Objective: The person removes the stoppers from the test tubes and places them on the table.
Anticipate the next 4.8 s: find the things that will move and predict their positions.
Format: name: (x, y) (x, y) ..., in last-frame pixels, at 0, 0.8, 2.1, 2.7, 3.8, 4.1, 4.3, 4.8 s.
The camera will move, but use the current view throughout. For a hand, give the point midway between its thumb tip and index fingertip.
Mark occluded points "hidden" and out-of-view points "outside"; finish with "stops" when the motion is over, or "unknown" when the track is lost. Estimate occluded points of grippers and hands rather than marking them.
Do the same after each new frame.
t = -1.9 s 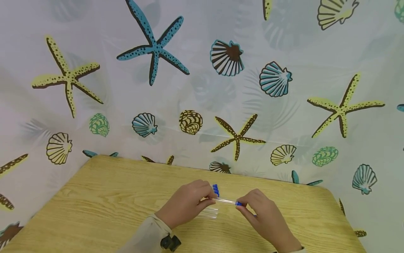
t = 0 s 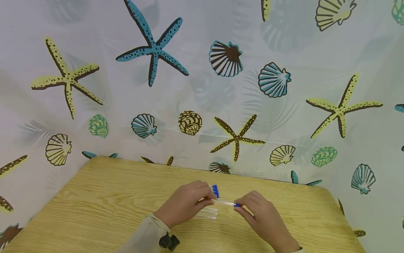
clear test tube: (222, 202) (224, 202) (218, 197) (209, 194) (206, 200) (206, 203) stops
blue stopper: (238, 205) (240, 204) (244, 202) (252, 199) (259, 208) (259, 211) stops
left hand: (203, 194) (204, 195) (200, 189) (194, 187) (188, 193) stops
right hand: (221, 199) (223, 198) (227, 194) (235, 192) (243, 201) (242, 204) stops

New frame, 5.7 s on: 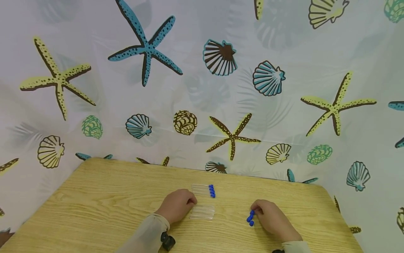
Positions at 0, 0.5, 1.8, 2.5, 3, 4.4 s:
left hand: (186, 197) (187, 196) (175, 180) (176, 180) (180, 186) (185, 189)
right hand: (238, 202) (237, 202) (238, 196) stops

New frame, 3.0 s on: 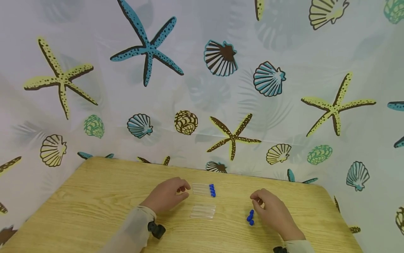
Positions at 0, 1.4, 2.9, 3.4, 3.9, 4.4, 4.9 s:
clear test tube: (201, 194) (201, 194) (216, 192) (221, 197) stops
blue stopper: (213, 195) (212, 195) (228, 194) (235, 200) (240, 201) stops
left hand: (181, 185) (185, 188) (196, 185) (200, 188) stops
right hand: (236, 194) (236, 196) (226, 192) (222, 193) stops

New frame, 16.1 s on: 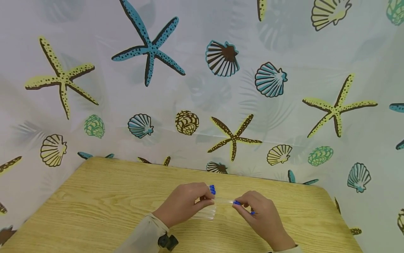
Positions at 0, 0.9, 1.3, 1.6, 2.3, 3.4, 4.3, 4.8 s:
clear test tube: (222, 200) (222, 201) (223, 200) (223, 200) (223, 202) (223, 200) (223, 196) (215, 190)
blue stopper: (237, 202) (236, 203) (238, 202) (237, 201) (237, 204) (238, 202) (242, 196) (247, 192)
left hand: (202, 194) (202, 194) (203, 194) (202, 193) (203, 195) (202, 193) (202, 191) (197, 186)
right hand: (221, 196) (220, 197) (221, 196) (220, 195) (219, 197) (219, 196) (224, 190) (230, 186)

